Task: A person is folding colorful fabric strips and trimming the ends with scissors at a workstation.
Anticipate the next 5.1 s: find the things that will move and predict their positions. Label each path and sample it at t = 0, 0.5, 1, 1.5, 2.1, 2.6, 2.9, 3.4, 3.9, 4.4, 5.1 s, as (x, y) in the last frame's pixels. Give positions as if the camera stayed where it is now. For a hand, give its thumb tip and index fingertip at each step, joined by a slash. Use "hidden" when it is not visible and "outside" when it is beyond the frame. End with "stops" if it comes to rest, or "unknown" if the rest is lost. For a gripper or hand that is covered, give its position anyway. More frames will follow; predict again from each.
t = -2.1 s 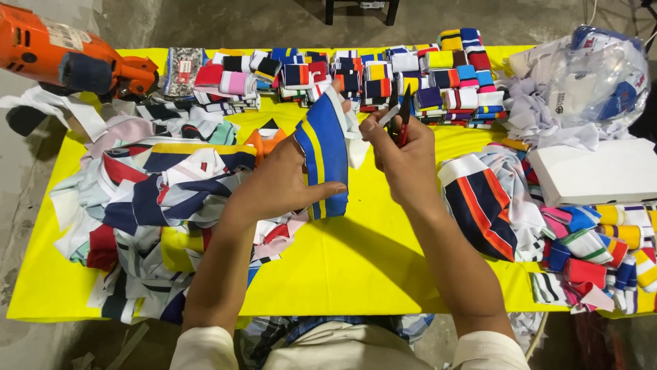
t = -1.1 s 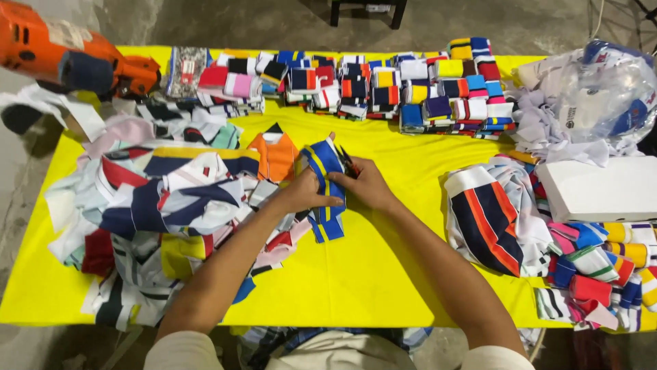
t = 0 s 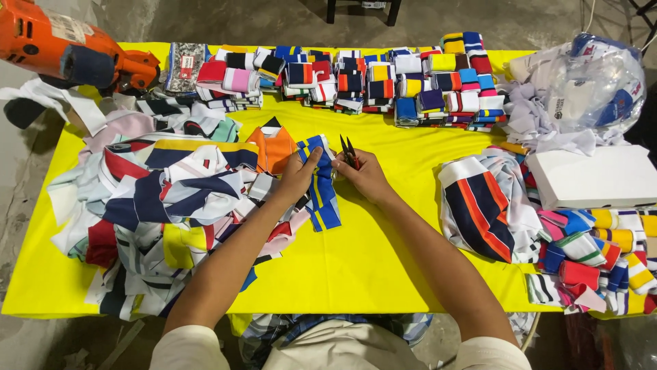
blue fabric strip with yellow stripe: (321, 181) (318, 182) (313, 180) (309, 180) (310, 184) (308, 183) (293, 173) (283, 147) (336, 150) (330, 128) (306, 119)
black thread snips with red handle: (349, 154) (347, 154) (344, 155) (341, 157) (338, 159) (341, 155) (351, 150) (393, 134) (384, 137) (389, 130) (344, 144)
left hand: (324, 142)/(313, 174) (329, 156)/(321, 175) (318, 146)/(317, 158) (311, 144)/(308, 148) (314, 148)/(310, 153) (312, 147)/(310, 152) (292, 133)/(297, 133) (290, 110)/(290, 117) (343, 148)/(340, 124) (340, 133)/(339, 96) (328, 142)/(315, 86)
right hand: (330, 164)/(332, 168) (330, 165)/(331, 168) (327, 167)/(329, 171) (325, 167)/(326, 171) (324, 169)/(323, 173) (326, 164)/(324, 168) (341, 164)/(342, 166) (380, 150)/(380, 154) (356, 150)/(353, 140) (365, 135)/(362, 119) (361, 144)/(334, 146)

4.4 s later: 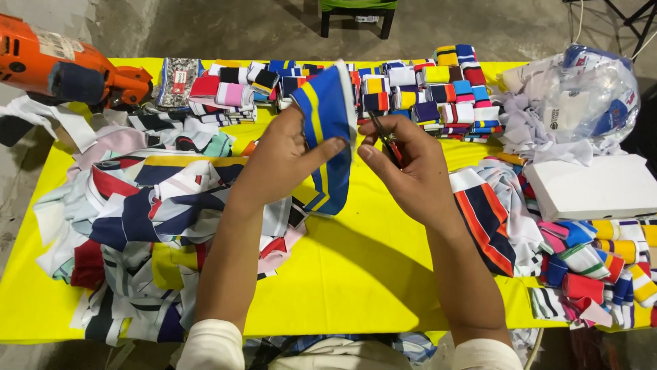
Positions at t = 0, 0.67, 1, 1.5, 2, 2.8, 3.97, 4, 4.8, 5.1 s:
blue fabric strip with yellow stripe: (326, 139) (302, 131) (302, 131) (299, 126) (323, 131) (323, 132) (329, 140) (329, 140) (330, 144) (334, 146)
black thread snips with red handle: (386, 141) (341, 155) (342, 159) (349, 158) (356, 155) stops
left hand: (337, 144)/(335, 107) (324, 153)/(311, 97) (325, 145)/(314, 98) (324, 139)/(311, 87) (335, 148)/(323, 109) (343, 150)/(330, 109) (347, 159)/(332, 114) (347, 160)/(332, 115) (347, 166)/(337, 122) (346, 169)/(338, 128)
right hand: (362, 146)/(359, 129) (358, 156)/(330, 157) (356, 157)/(332, 155) (361, 157)/(336, 163) (367, 156)/(341, 158) stops

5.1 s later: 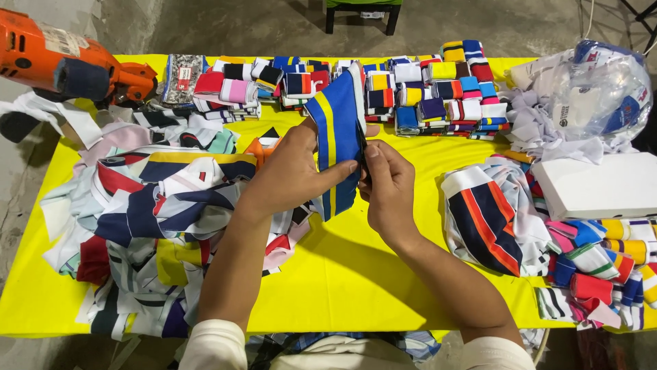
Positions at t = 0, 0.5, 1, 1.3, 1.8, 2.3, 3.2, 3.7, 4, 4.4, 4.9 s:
blue fabric strip with yellow stripe: (339, 142) (340, 145) (341, 145) (342, 148) (343, 149) (343, 151) (315, 141) (349, 156) (346, 171) (339, 167) (280, 134)
black thread snips with red handle: (364, 152) (366, 152) (367, 153) (367, 152) (367, 151) (368, 151) (361, 161) (401, 165) (397, 167) (403, 154) (437, 134)
left hand: (351, 165)/(343, 123) (356, 169)/(347, 130) (353, 170)/(344, 130) (350, 174)/(342, 133) (357, 177)/(349, 134) (357, 178)/(351, 134) (345, 133)/(342, 117) (358, 183)/(370, 162) (337, 159)/(345, 161) (343, 135)/(352, 156) (262, 100)/(277, 124)
right hand: (373, 147)/(350, 158) (376, 146)/(351, 157) (376, 145)/(351, 158) (377, 145)/(353, 158) (376, 145)/(354, 160) (378, 148)/(354, 159) (350, 162)/(349, 173) (359, 176)/(352, 159) (372, 175)/(363, 173) (380, 161)/(372, 164) (415, 145)/(408, 148)

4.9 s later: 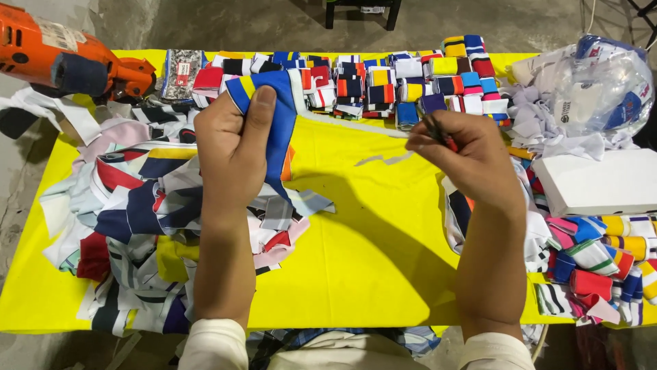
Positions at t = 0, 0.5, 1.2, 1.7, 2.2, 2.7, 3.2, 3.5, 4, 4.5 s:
blue fabric strip with yellow stripe: (277, 128) (296, 137) (302, 138) (299, 135) (330, 138) (340, 136) (334, 133) (339, 137) stops
black thread snips with red handle: (436, 129) (435, 104) (352, 133) (342, 143) (359, 137) (368, 136) stops
left hand: (259, 94)/(275, 119) (292, 98)/(309, 123) (308, 97)/(311, 97) (296, 94)/(307, 89) (340, 120)/(337, 90) (356, 124)/(349, 90) (352, 122)/(337, 85) (358, 128)/(344, 90) stops
right hand: (414, 140)/(407, 143) (440, 117)/(421, 115) (371, 150)/(340, 147) (359, 146)/(327, 163) (374, 141)/(345, 160) (380, 138)/(354, 157) stops

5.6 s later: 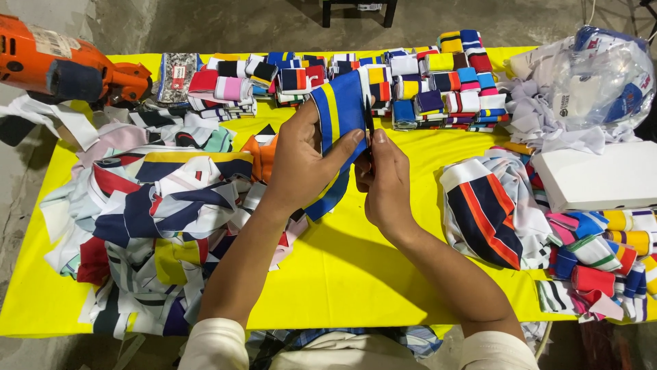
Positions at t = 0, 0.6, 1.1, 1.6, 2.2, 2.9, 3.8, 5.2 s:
blue fabric strip with yellow stripe: (343, 139) (347, 140) (348, 140) (349, 140) (354, 140) (355, 140) (357, 141) (320, 132)
black thread snips with red handle: (370, 125) (372, 124) (375, 123) (373, 123) (380, 121) (380, 121) (386, 117) (421, 100)
left hand: (361, 135)/(345, 94) (368, 139)/(353, 102) (367, 145)/(349, 100) (367, 148)/(348, 99) (376, 151)/(357, 100) (377, 154)/(358, 101) (380, 159)/(363, 103) (337, 148)/(317, 78)
right hand: (381, 134)/(356, 155) (383, 130)/(359, 153) (385, 129)/(358, 147) (384, 130)/(355, 146) (388, 125)/(355, 136) (393, 122)/(356, 122) (398, 123)/(362, 118) (431, 105)/(392, 113)

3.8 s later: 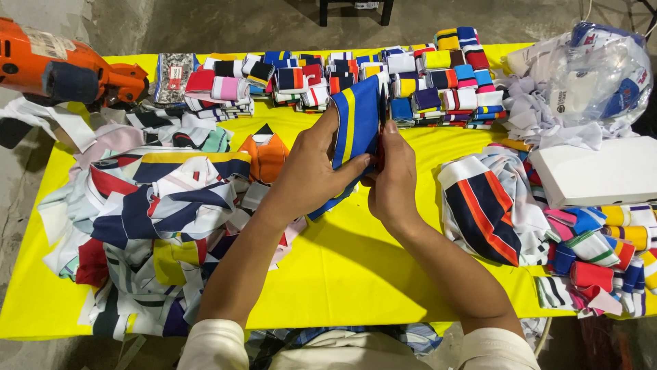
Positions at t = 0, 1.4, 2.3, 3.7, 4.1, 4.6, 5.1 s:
blue fabric strip with yellow stripe: (355, 140) (318, 131) (318, 197) (315, 200) (311, 198) (300, 190) (326, 175)
black thread snips with red handle: (384, 115) (419, 97) (333, 157) (344, 168) (344, 167) (398, 136) (427, 129)
left hand: (378, 157)/(360, 102) (335, 146)/(314, 77) (311, 159)/(325, 182) (309, 141)/(312, 173) (299, 132)/(308, 165) (292, 134)/(299, 148) (301, 151)/(289, 114)
right hand: (396, 121)/(360, 116) (429, 103)/(389, 110) (324, 168)/(319, 170) (331, 176)/(329, 182) (333, 175)/(334, 182) (384, 151)/(388, 157) (412, 142)/(411, 137)

